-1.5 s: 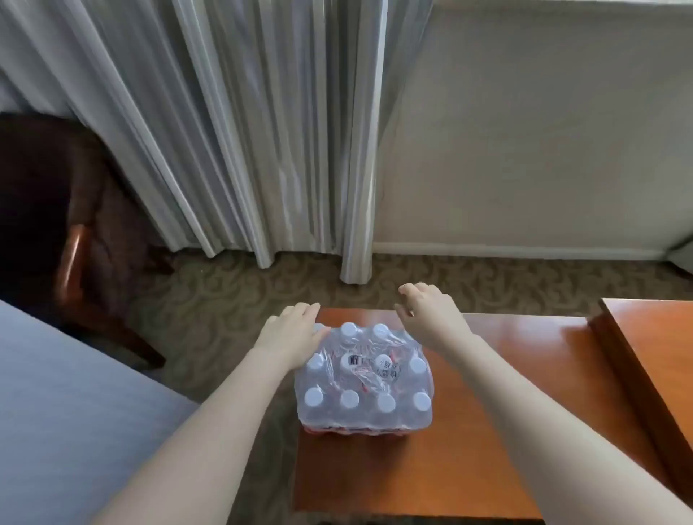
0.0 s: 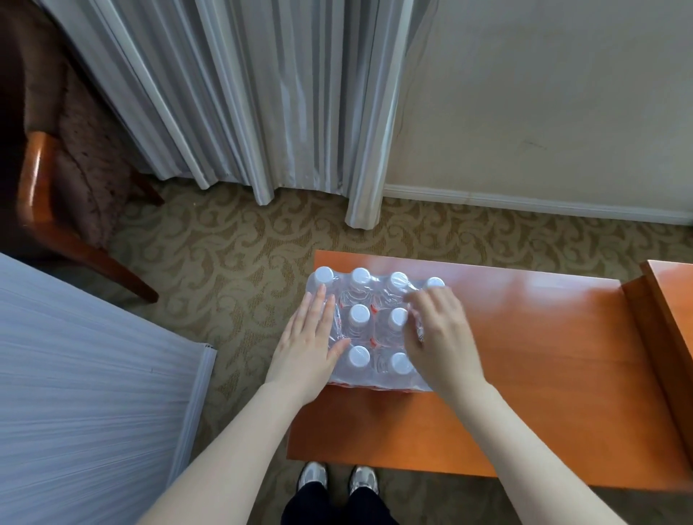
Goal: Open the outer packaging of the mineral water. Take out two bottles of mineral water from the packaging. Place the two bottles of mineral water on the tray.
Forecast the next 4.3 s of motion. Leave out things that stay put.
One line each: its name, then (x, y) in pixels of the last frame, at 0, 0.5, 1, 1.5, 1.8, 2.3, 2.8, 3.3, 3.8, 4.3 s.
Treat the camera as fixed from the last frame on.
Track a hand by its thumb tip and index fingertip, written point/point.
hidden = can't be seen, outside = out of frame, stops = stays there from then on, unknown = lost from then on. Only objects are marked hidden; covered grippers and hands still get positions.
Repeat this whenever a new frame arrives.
plastic wrap of water pack: (377, 333) (379, 335) (378, 349) stops
clear water bottle with white cap: (358, 322) (358, 319) (383, 285) (359, 311) (348, 284) (297, 260) (311, 266) (360, 248) (583, 192) outside
clear water bottle with white cap: (395, 325) (395, 325) (395, 325) (395, 325) (395, 325) (389, 325) (393, 321) (474, 244) outside hidden
left hand: (348, 335)/(328, 290) (346, 335)/(326, 290) (330, 317)/(330, 293) (425, 284)/(432, 249) (392, 251)/(387, 245) (333, 218)/(327, 211) (349, 224)/(344, 220) (414, 190)/(404, 192) outside/(692, 121) unknown
right hand: (413, 311)/(409, 306) (352, 315)/(361, 301) (384, 249)/(410, 240) (359, 231)/(414, 236) (386, 205)/(402, 197) (385, 337)/(405, 317) (389, 313)/(412, 314) (481, 162)/(493, 166) outside unknown

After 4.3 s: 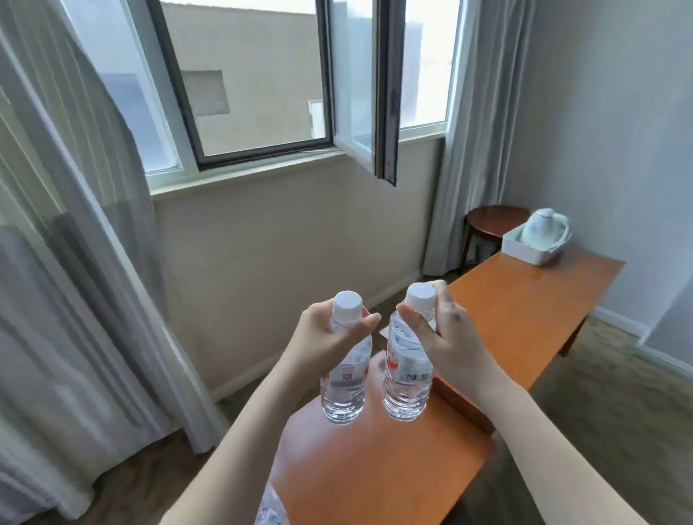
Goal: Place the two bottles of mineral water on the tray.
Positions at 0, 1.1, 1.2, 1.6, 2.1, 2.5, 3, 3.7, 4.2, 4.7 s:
clear water bottle with white cap: (345, 363) outside outside outside (679, 182) (615, 173) (560, 190) (526, 220) (520, 225) (526, 219)
clear water bottle with white cap: (410, 355) outside outside outside outside (645, 162) (577, 180) (536, 208) (529, 215) (533, 214)
left hand: (377, 318)/(367, 328) outside outside outside (691, 166)/(684, 172) (620, 162)/(616, 167) (560, 183)/(559, 183) (528, 214)/(522, 214) (522, 219)/(515, 220) (526, 216)/(516, 206)
right hand: (403, 307)/(413, 301) outside outside outside outside (638, 150)/(633, 153) (565, 178)/(562, 178) (527, 208)/(527, 207) (522, 216)/(523, 213) (529, 212)/(518, 207)

